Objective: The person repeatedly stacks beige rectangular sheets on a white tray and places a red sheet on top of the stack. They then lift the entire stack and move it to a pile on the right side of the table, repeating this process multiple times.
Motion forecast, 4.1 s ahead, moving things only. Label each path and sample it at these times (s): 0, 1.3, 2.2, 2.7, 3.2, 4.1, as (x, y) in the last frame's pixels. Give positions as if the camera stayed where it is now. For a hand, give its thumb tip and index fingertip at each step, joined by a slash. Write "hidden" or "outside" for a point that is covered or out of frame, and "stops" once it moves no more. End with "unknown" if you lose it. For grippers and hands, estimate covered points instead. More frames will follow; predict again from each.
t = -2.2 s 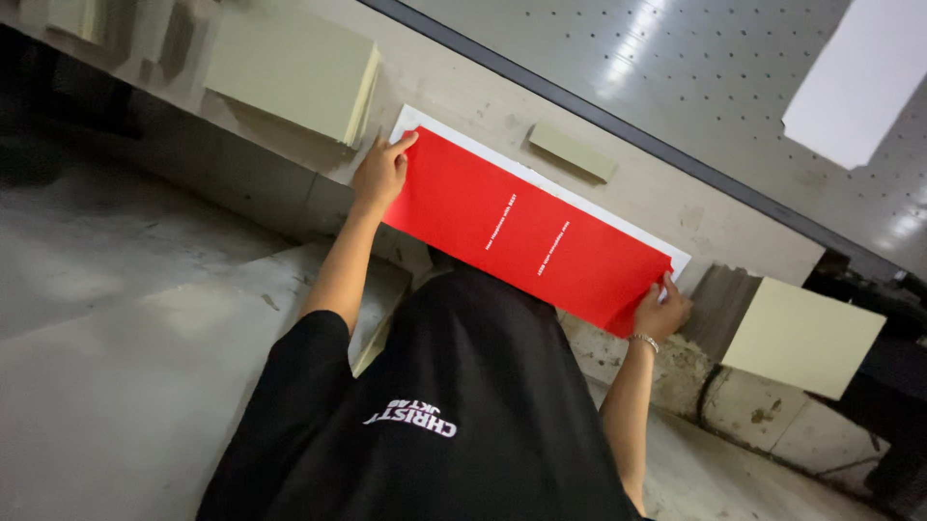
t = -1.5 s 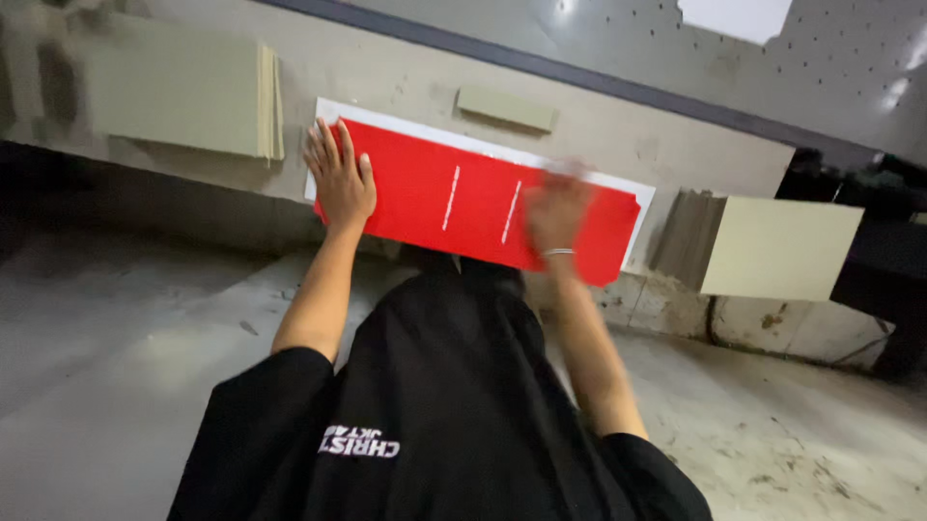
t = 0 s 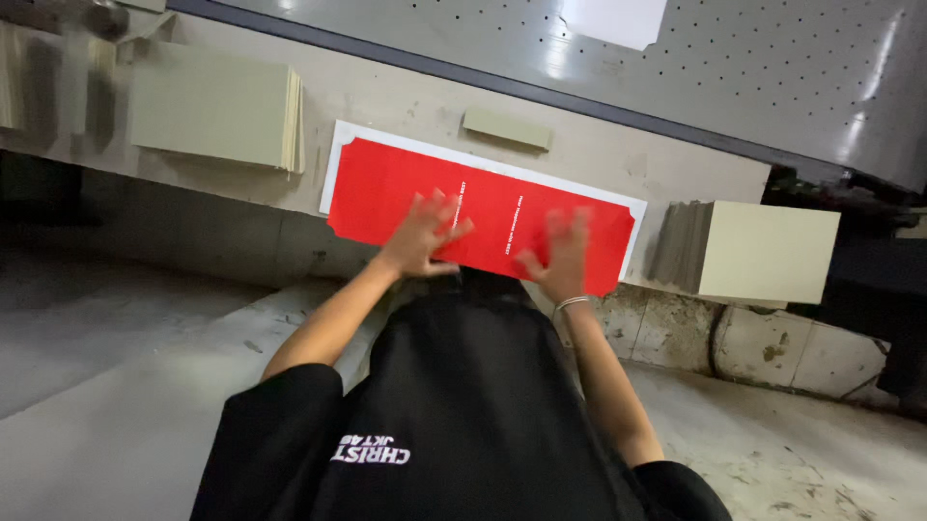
red cover sheet with boards attached: (485, 217) (655, 74) outside stops
beige rectangular board: (768, 252) (768, 252) (768, 252) (743, 253) (574, 253) (567, 234)
left hand: (457, 264)/(467, 218) outside (475, 213)/(462, 204) (479, 199)/(472, 191) (415, 196)/(411, 190) (242, 176)/(223, 117)
right hand: (523, 252)/(553, 212) (810, 117)/(835, 129) (703, 269)/(781, 247) (706, 289)/(707, 263) (538, 276)/(526, 261) (523, 265)/(511, 247)

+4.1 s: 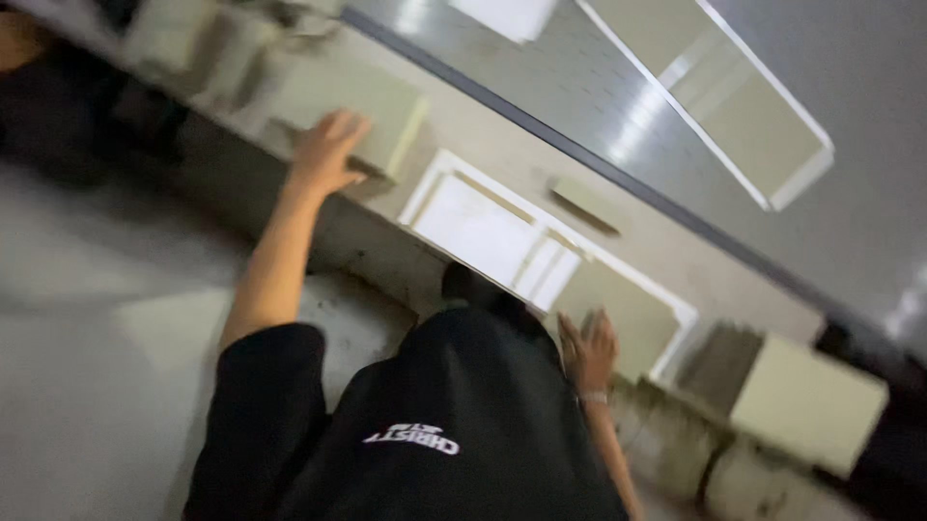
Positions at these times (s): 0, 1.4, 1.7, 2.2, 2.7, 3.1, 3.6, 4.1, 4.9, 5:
beige rectangular board: (345, 109) (475, 235) (483, 227) stops
narrow beige spine strip: (587, 204) (587, 204) (587, 204) (583, 196) (573, 279) (560, 275) (559, 277) stops
narrow beige spine strip: hidden hidden hidden hidden (595, 211) (565, 207) (540, 272) (546, 262) (542, 270) (542, 270)
left hand: (357, 171)/(365, 120) (473, 300)/(493, 279) (472, 293)/(494, 276) (537, 238)/(541, 217) (564, 199)/(583, 186) (547, 242)/(556, 215) (529, 294)/(541, 272) (535, 288)/(543, 269) (541, 285)/(557, 255) (547, 275)/(558, 246)
right hand: (564, 332)/(560, 312) (562, 324)/(602, 296) (582, 283)/(601, 268) (588, 216)/(601, 195) (563, 297)/(585, 277) (540, 291)/(563, 275) (542, 289)/(560, 273) (553, 283)/(576, 261) (563, 279)/(589, 253) (576, 283)/(606, 261)

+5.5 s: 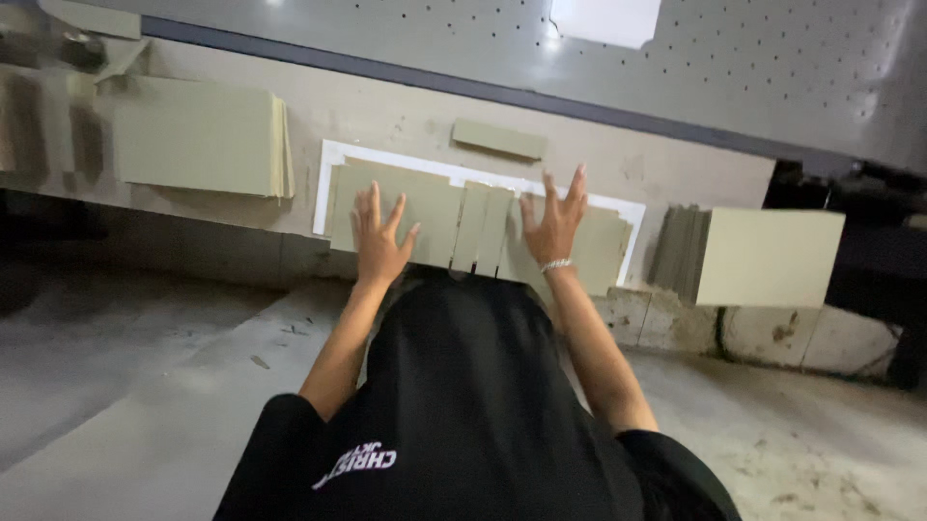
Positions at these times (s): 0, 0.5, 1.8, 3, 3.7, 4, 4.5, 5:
red cover sheet with white back: (604, 20) (604, 20) hidden (546, 125) (710, 107) (579, 219) (513, 256) (514, 252)
left hand: (418, 225)/(403, 194) (396, 267)/(383, 249) (459, 258)/(464, 227) (498, 262)/(503, 207) (465, 78)/(463, 67) (355, 148)/(351, 122) (326, 223)/(339, 191) (328, 220)/(342, 187)
right hand: (521, 196)/(539, 167) (510, 36)/outside unknown

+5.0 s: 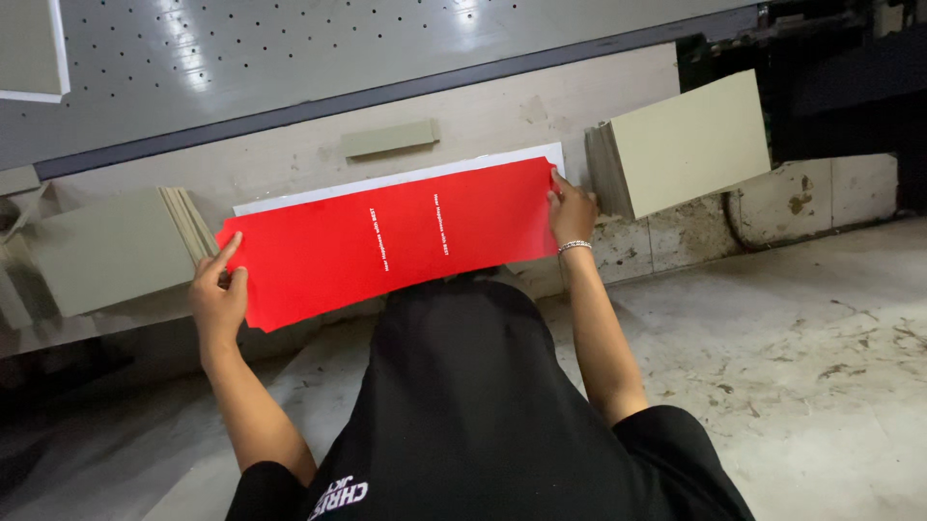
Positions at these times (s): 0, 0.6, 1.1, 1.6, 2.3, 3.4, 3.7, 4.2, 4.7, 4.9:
left hand: (237, 274)/(236, 239) (246, 268)/(244, 231) (252, 264)/(247, 232) (248, 265)/(245, 231) (256, 260)/(252, 226) (285, 238)/(252, 215) (415, 232)/(397, 199) (296, 227)/(261, 201) (293, 225)/(263, 202) (316, 227)/(289, 203)
right hand: (549, 194)/(550, 171) (547, 193)/(548, 170) (543, 193)/(545, 171) (544, 194)/(545, 171) (544, 191)/(545, 169) (493, 174)/(505, 140) (494, 176)/(511, 140) (358, 221)/(361, 196) (484, 189)/(505, 151) (503, 189)/(525, 153)

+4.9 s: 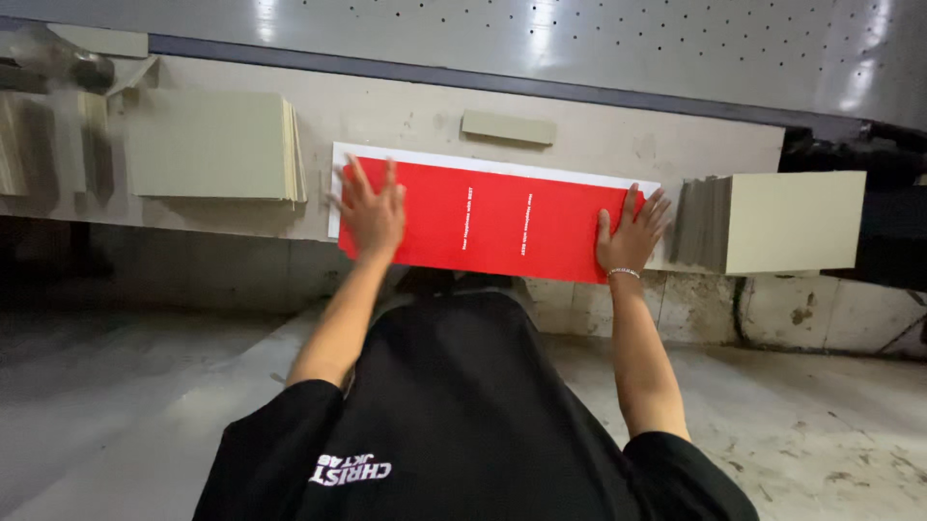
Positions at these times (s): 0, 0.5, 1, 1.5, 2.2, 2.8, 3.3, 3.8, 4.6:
red cover sheet with white back: (497, 221) (497, 221) (497, 221) (496, 222) (518, 129) outside stops
beige rectangular board: hidden hidden hidden hidden (624, 142) outside stops
beige rectangular board: hidden hidden hidden hidden (398, 118) outside stops
narrow beige spine strip: hidden hidden hidden hidden (530, 132) outside stops
narrow beige spine strip: hidden hidden hidden hidden (496, 128) outside stops
beige rectangular board: (795, 221) (795, 221) (795, 221) (795, 221) (795, 221) (795, 221) (795, 221) (793, 225) (598, 254)
left hand: (415, 192)/(401, 161) (423, 203)/(418, 175) (465, 266)/(491, 250) (463, 260)/(492, 250) (328, 79)/(308, 44) (442, 171)/(432, 173) (453, 206)/(438, 223) (475, 197)/(468, 193) (450, 209)/(447, 206)
right hand: (601, 213)/(635, 185) (605, 213)/(635, 188) (524, 271)/(505, 239) (532, 266)/(508, 241) (715, 127)/(734, 140) (607, 178)/(608, 180) (732, 241)/(771, 229) (733, 267)/(768, 234) (553, 276)/(551, 268)

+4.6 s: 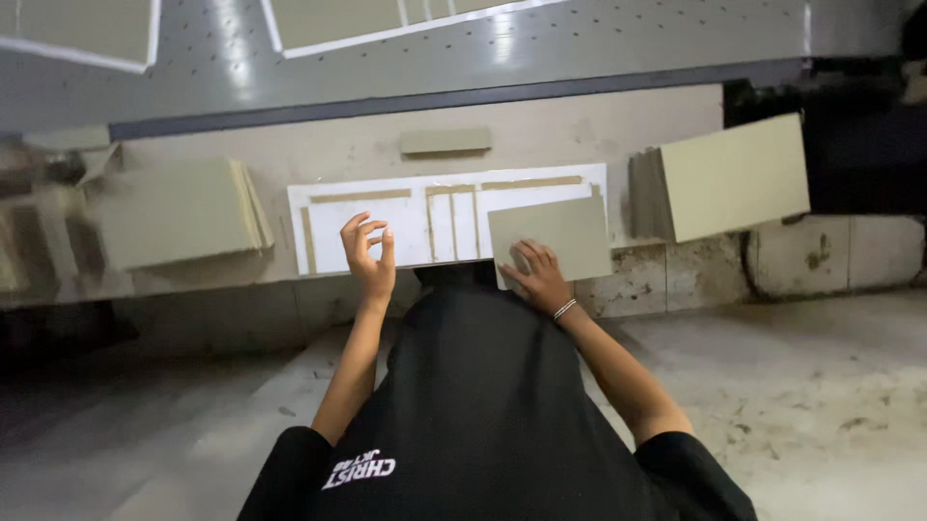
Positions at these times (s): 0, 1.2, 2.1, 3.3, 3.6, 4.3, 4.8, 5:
beige rectangular board: (550, 242) (541, 222) stops
beige rectangular board: (171, 213) (184, 220) (375, 239) (362, 236) stops
narrow beige spine strip: (446, 140) (446, 140) (446, 140) (446, 140) (446, 140) (462, 132) (470, 222) (469, 223)
narrow beige spine strip: hidden hidden hidden hidden hidden (432, 139) (444, 122) (415, 166)
left hand: (388, 228)/(384, 225) (203, 265)/(191, 249) (390, 271)/(400, 257) (379, 275)/(404, 260) (388, 281)/(404, 260) (432, 156)/(415, 106) (424, 150)/(419, 124) (426, 200)/(424, 170)
right hand: (507, 271)/(502, 264) (501, 251)/(516, 219) (510, 222)/(525, 198) (518, 222)/(531, 202) (482, 200)/(484, 183) (471, 162)/(478, 132) (466, 255)/(473, 223) (461, 251)/(472, 221)

